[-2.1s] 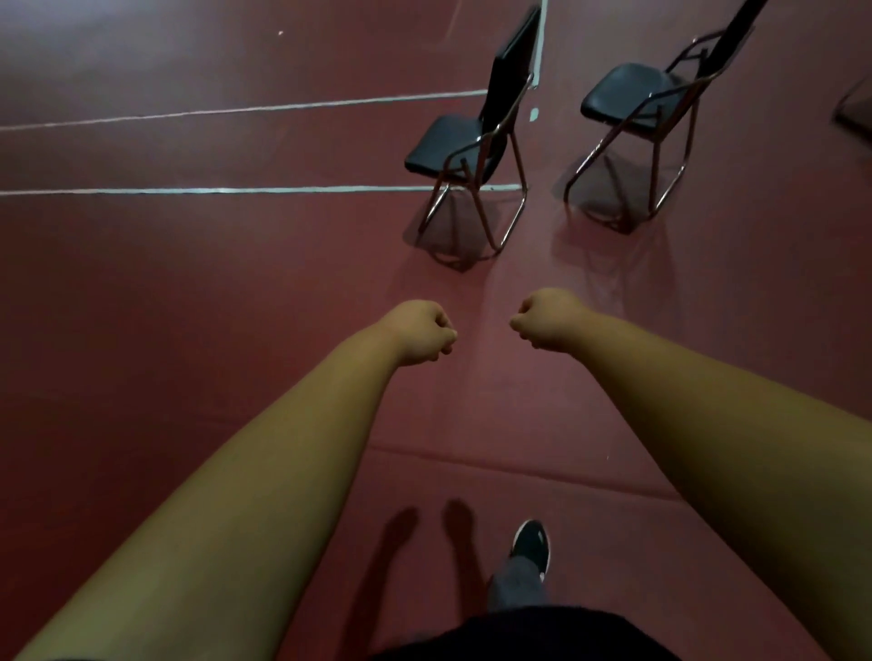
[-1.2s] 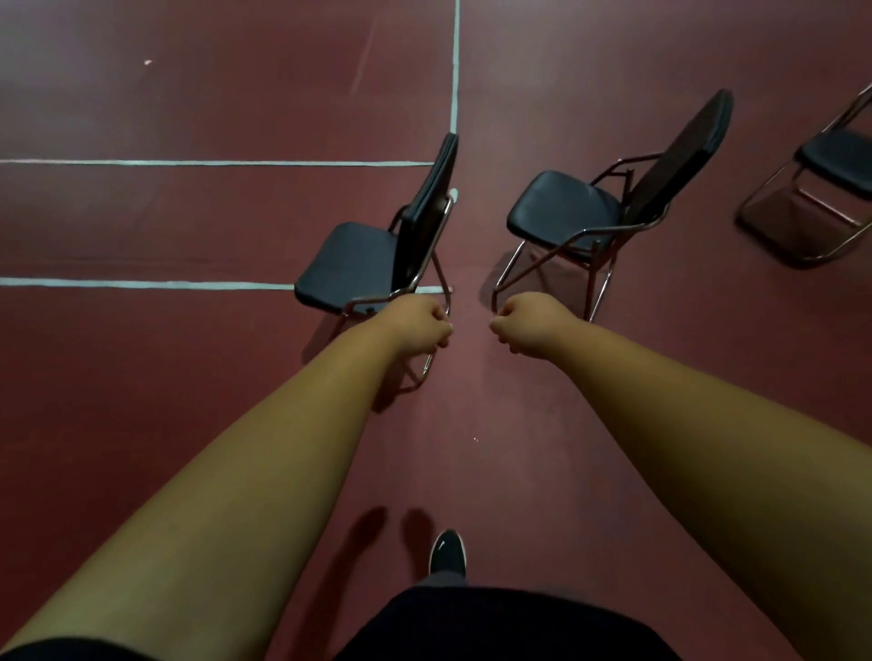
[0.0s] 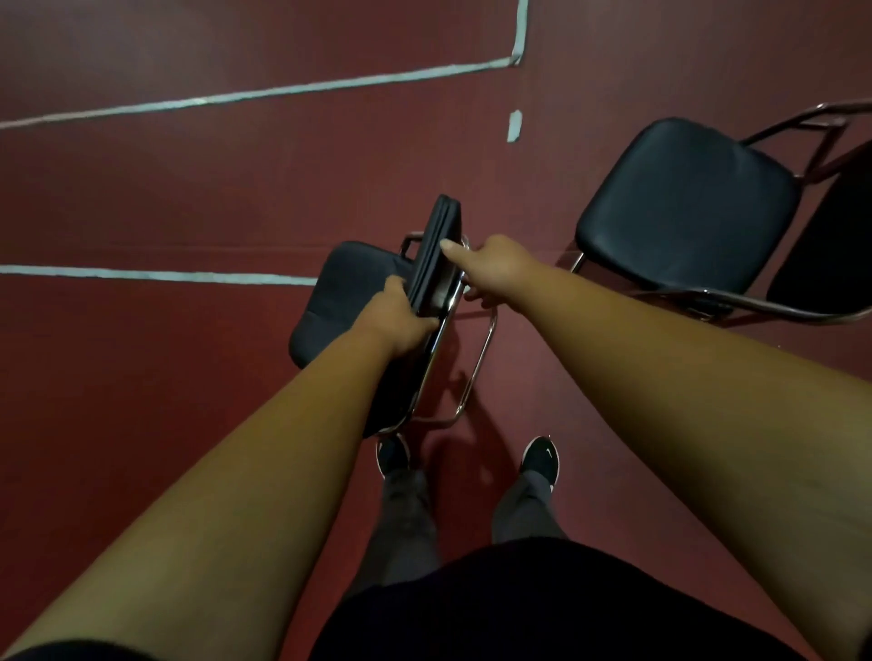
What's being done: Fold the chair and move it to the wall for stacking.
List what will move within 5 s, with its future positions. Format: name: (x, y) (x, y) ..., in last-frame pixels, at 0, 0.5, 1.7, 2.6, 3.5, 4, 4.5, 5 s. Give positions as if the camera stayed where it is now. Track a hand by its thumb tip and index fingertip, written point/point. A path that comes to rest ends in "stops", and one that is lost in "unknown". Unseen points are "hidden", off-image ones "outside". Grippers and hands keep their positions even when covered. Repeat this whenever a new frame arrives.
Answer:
black padded folding chair with blue sticker: (395, 320) (400, 315) (417, 322) (391, 306) (445, 323) (536, 351) (579, 355) (552, 354)
left hand: (441, 321)/(408, 293) (405, 294)/(401, 281) (313, 275)/(306, 263) (261, 254)/(299, 271) (418, 292)/(431, 294) (503, 355)/(526, 323) (506, 365)/(522, 318) (487, 355)/(514, 327)
right hand: (443, 244)/(462, 276) (408, 222)/(445, 186) (417, 311)/(453, 314) (308, 256)/(310, 283) (428, 216)/(421, 266) (588, 232)/(570, 300) (667, 252)/(650, 320) (595, 240)/(604, 300)

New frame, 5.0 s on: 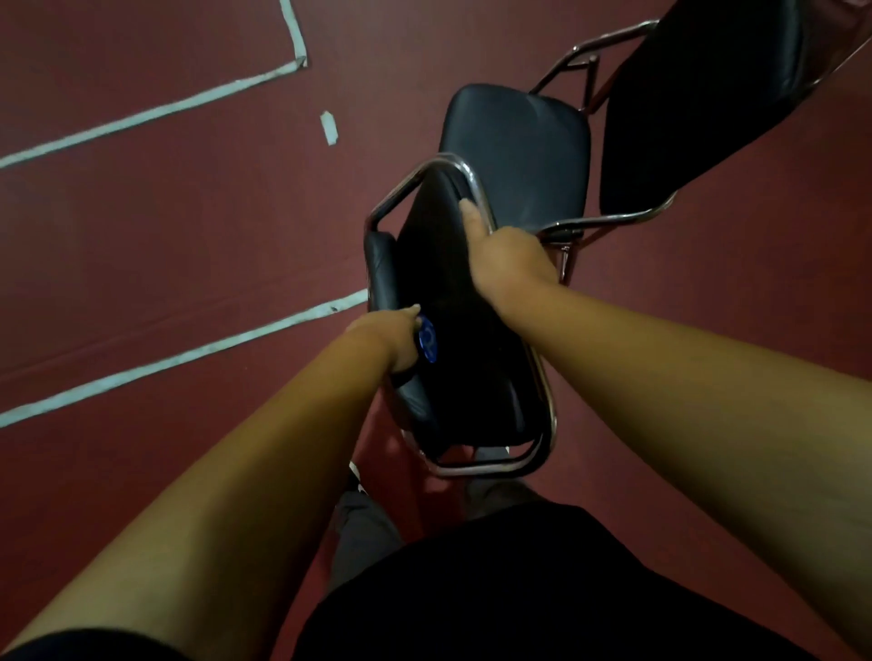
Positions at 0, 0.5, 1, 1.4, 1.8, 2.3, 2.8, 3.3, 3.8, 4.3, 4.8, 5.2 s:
black padded folding chair with blue sticker: (456, 327) (410, 318) (423, 289) (446, 271) (461, 256) (460, 270) (518, 331) (679, 514) outside outside outside outside
left hand: (408, 352)/(421, 314) (359, 301)/(362, 289) (346, 200)/(360, 167) (431, 169)/(452, 149) (460, 170)/(481, 138) (473, 210)/(491, 181) (521, 262)/(538, 230) (731, 485)/(763, 463) outside outside outside outside
right hand: (466, 202)/(493, 256) (387, 207)/(433, 237) (383, 177)/(429, 202) (422, 162)/(459, 184) (490, 229)/(542, 223) (508, 253)/(556, 258) (565, 314)/(608, 316) (718, 560)/(740, 561) outside outside outside outside

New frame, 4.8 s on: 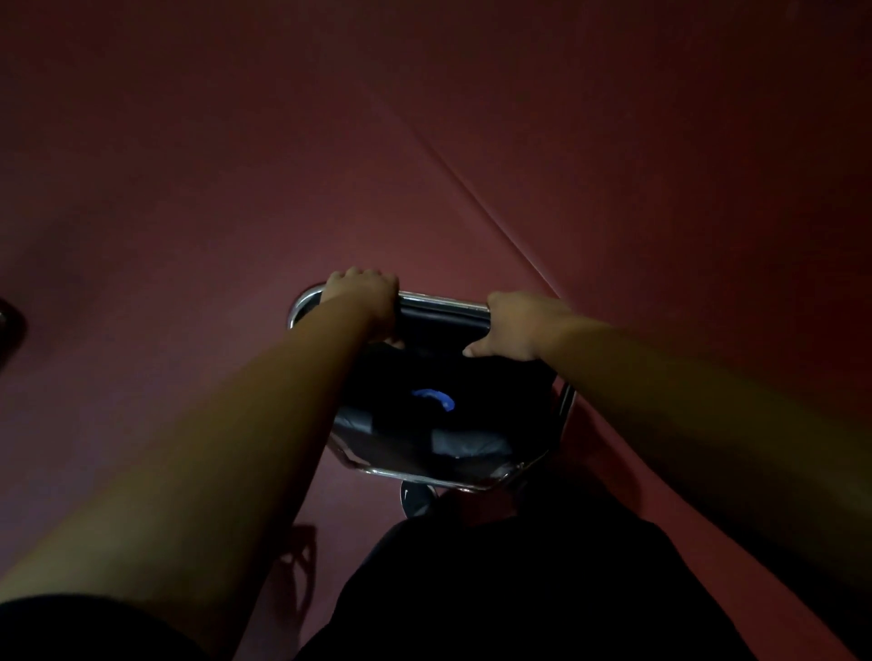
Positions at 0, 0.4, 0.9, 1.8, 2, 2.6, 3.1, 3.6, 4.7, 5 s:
black padded folding chair with blue sticker: (443, 395) (517, 301) (692, 107) (645, 22) (635, 9) outside outside outside outside outside
left hand: (402, 349)/(385, 293) (474, 257)/(466, 227) (670, 55)/(662, 14) outside outside outside outside outside outside outside
right hand: (465, 352)/(495, 319) (542, 269)/(556, 250) (733, 77)/(752, 70) outside outside outside outside outside outside outside

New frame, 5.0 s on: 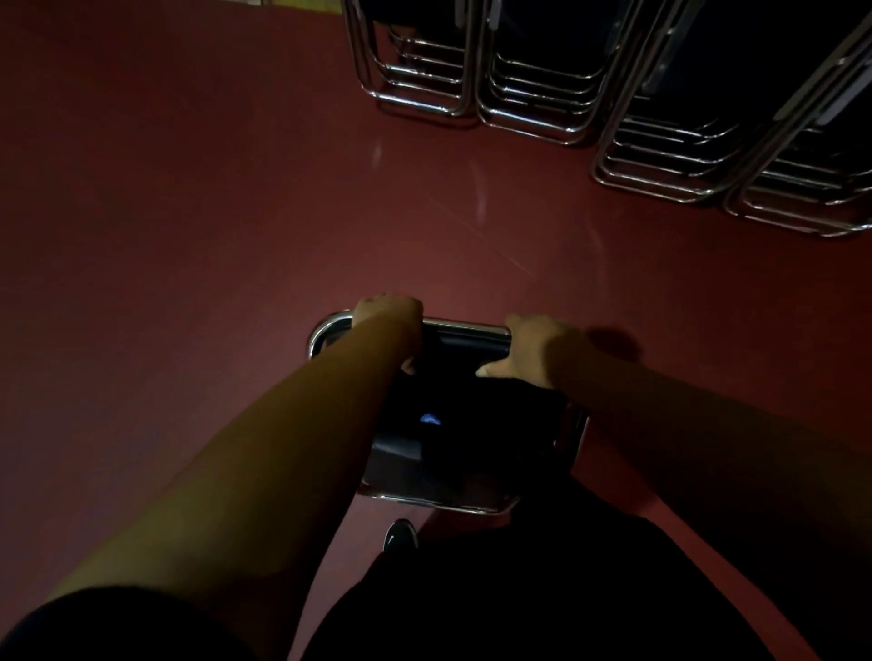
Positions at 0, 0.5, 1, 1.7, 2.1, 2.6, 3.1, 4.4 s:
black padded folding chair with blue sticker: (456, 416) (564, 194) (538, 140) (486, 77) (542, 20) outside outside outside
left hand: (412, 372)/(407, 326) (518, 147)/(510, 105) (512, 99)/(495, 55) (441, 50)/(430, 21) outside outside outside outside
right hand: (475, 370)/(511, 325) (588, 158)/(621, 130) (554, 93)/(595, 77) (493, 21)/(521, 5) outside outside outside outside

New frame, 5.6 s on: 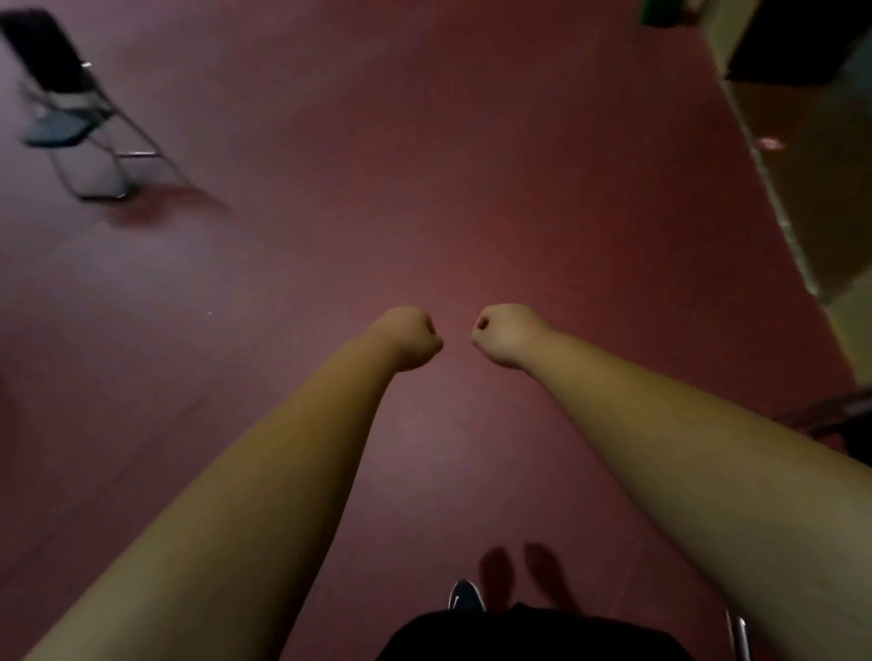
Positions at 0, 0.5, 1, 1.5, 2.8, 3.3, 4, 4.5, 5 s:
left hand: (436, 340)/(427, 347) (172, 385)/(182, 398) (73, 320)/(81, 334) outside outside outside outside outside outside
right hand: (475, 333)/(480, 343) (213, 334)/(231, 342) (95, 283)/(108, 295) outside outside outside outside outside outside

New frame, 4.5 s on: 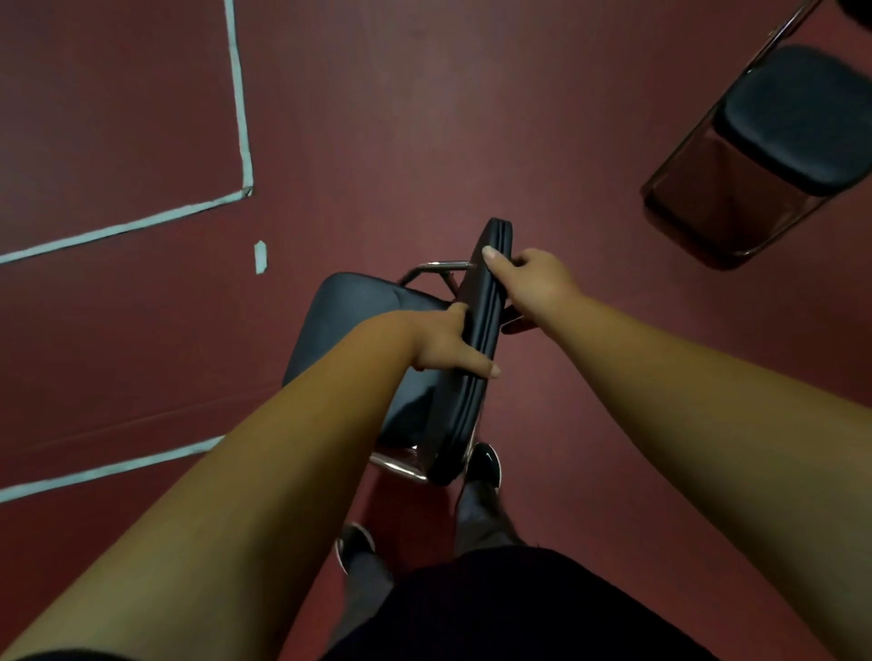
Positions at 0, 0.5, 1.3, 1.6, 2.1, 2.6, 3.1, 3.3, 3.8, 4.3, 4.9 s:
black padded folding chair with chrome frame: (422, 368) (396, 354) (407, 350) (398, 353) (371, 349) (339, 342) (344, 333) (332, 334) (325, 333) (406, 334) (492, 362)
left hand: (504, 375)/(477, 312) (372, 335)/(372, 327) (338, 319)/(315, 309) (345, 325)/(327, 313) (331, 320)/(333, 319) (245, 267)/(263, 302) (245, 256)/(280, 274) (222, 263)/(250, 274) (219, 266)/(255, 281) (370, 316)/(386, 341) (387, 388)/(383, 328)
right hand: (482, 252)/(500, 280) (360, 237)/(396, 273) (446, 358)/(501, 339) (450, 355)/(497, 341) (378, 319)/(387, 340) (273, 243)/(299, 310) (242, 233)/(256, 280) (212, 233)/(261, 269) (204, 237)/(267, 275) (379, 261)/(385, 304) (537, 363)/(558, 391)

